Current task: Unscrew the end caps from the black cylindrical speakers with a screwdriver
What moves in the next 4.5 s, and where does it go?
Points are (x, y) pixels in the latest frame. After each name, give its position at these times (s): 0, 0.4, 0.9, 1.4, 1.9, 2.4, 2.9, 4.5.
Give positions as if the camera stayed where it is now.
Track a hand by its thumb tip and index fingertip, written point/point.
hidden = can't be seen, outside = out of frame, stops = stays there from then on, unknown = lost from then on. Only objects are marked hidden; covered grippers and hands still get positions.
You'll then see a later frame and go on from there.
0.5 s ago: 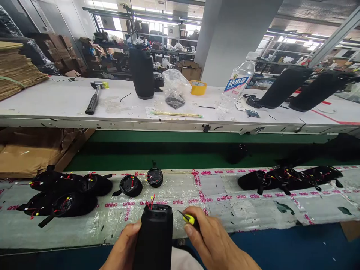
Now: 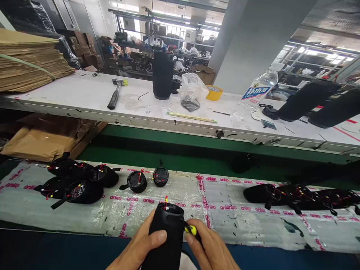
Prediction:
yellow and black hand tool: (192, 230) (182, 232) (173, 230) (172, 231) (169, 229) (167, 230) (165, 230) hidden
black cylindrical speaker: (165, 238) (157, 236) (153, 235) (152, 236) (152, 239) (149, 239) (150, 240) (143, 237)
left hand: (164, 228)/(171, 209) (165, 228)/(162, 206) (159, 221)/(158, 207) (160, 220)/(153, 202) (162, 223)/(152, 202) (150, 217)/(149, 208) (154, 219)/(149, 204) (140, 214)/(144, 202)
right hand: (194, 237)/(186, 227) (183, 233)/(181, 228) (174, 231)/(174, 231) (174, 232)/(172, 231) (176, 236)/(172, 232) (166, 232)/(167, 235) (167, 235)/(167, 232) unknown

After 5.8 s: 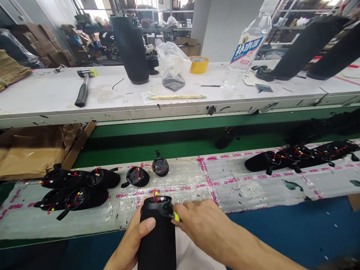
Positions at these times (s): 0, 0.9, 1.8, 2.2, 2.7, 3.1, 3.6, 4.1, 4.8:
yellow and black hand tool: (176, 217) (232, 168) (258, 162) (239, 176) (204, 193) (199, 196) (191, 201) (204, 202) (194, 212)
black cylindrical speaker: (157, 235) (186, 175) (179, 164) stops
black cylindrical speaker: (226, 138) (226, 138) (222, 173) (202, 193) (183, 198) (180, 199) (175, 208) (168, 219) (171, 223)
left hand: (155, 216)/(161, 199) (186, 180)/(187, 167) (211, 162)/(211, 156) (213, 189)/(199, 163) (190, 195)/(176, 165) (185, 196)/(172, 167) (182, 199)/(171, 177) (162, 203)/(177, 204) (159, 202)/(180, 210)
right hand: (180, 222)/(181, 222) (226, 169)/(227, 171) (245, 161)/(240, 160) (229, 178)/(222, 168) (208, 197)/(201, 192) (210, 200)/(198, 193) (200, 204)/(193, 201) (202, 207)/(197, 204) (194, 217)/(194, 214)

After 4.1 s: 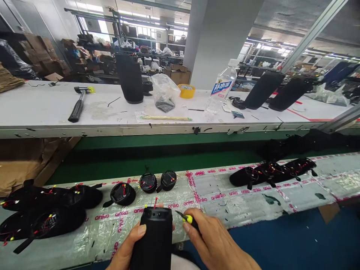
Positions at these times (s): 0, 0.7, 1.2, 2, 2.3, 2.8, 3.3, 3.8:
yellow and black hand tool: (189, 219) (180, 232) (183, 236) (184, 228) (189, 235) (187, 218) (162, 241) (163, 242)
black cylindrical speaker: (153, 239) (155, 244) (158, 248) (164, 247) (162, 246) (149, 242) (141, 246) (142, 248)
left hand: (148, 222)/(163, 223) (145, 221)/(166, 230) (147, 232)/(167, 238) (152, 224)/(168, 217) (149, 235)/(151, 216) (148, 234)/(161, 210) (145, 234)/(145, 213) (152, 235)/(140, 214)
right hand: (187, 225)/(183, 222) (180, 237)/(179, 234) (186, 241)/(187, 240) (172, 240)/(173, 213) (178, 231)/(178, 225) (184, 221)/(180, 208) (158, 244)/(159, 240) (162, 245)/(163, 245)

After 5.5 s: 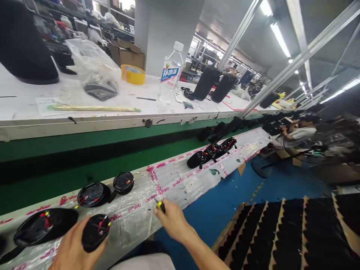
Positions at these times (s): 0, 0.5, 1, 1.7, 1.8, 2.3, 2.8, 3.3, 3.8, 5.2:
yellow and black hand tool: (161, 206) (198, 157) (200, 182) (142, 239) (140, 239) (142, 241) (145, 249) (150, 239) (144, 246) (112, 267)
black cylindrical speaker: (195, 160) (195, 159) (173, 197) outside outside outside outside outside outside outside
right hand: (157, 209)/(160, 209) (194, 158)/(197, 155) (191, 184)/(190, 181) (141, 239)/(142, 239) (139, 239)/(140, 240) (139, 243)/(141, 244) (151, 248)/(148, 251) (147, 244)/(146, 245) (126, 254)/(129, 230) (116, 267)/(112, 269)

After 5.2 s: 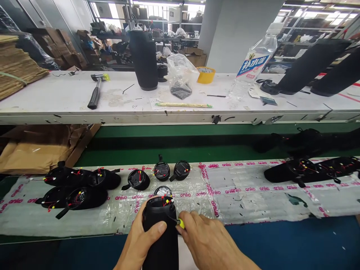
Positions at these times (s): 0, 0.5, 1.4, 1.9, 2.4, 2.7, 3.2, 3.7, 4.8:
yellow and black hand tool: (181, 223) (180, 225) (181, 221) (187, 214) (222, 222) (249, 192) (288, 164) (296, 189) (200, 222)
black cylindrical speaker: (160, 234) (158, 232) (160, 238) (166, 224) (171, 213) (188, 201) (184, 194) (180, 187) (180, 187)
black cylindrical speaker: (280, 173) (280, 173) (280, 173) (280, 173) (280, 173) (280, 173) (280, 167) (235, 185) (173, 229)
left hand: (165, 217)/(163, 201) (168, 218)/(150, 198) (157, 216)/(160, 201) unknown
right hand: (183, 224)/(181, 224) (181, 227)/(183, 230) (180, 224)/(183, 222) (183, 221)/(191, 220) (208, 219)/(210, 205) (242, 189)/(243, 192) (280, 164)/(286, 163) (281, 182)/(275, 180) (201, 223)/(199, 223)

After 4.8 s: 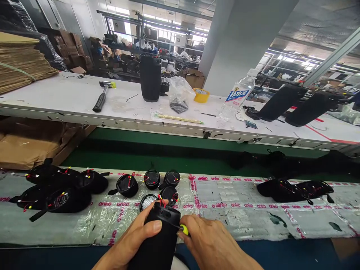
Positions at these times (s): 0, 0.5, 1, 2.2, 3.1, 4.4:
yellow and black hand tool: (184, 229) (188, 235) (205, 230) (174, 238) (173, 238) (163, 233)
black cylindrical speaker: (157, 238) (158, 243) (160, 237) (147, 248) (152, 248) (149, 240)
left hand: (160, 220)/(168, 203) (169, 234)/(166, 204) (168, 237)/(158, 201) (154, 237)/(158, 211) (164, 236)/(157, 214) (153, 221)/(143, 202)
right hand: (184, 232)/(183, 231) (186, 233)/(186, 236) (192, 235)/(189, 216) (171, 238)/(173, 237) (177, 243)/(177, 244) (165, 236)/(163, 235)

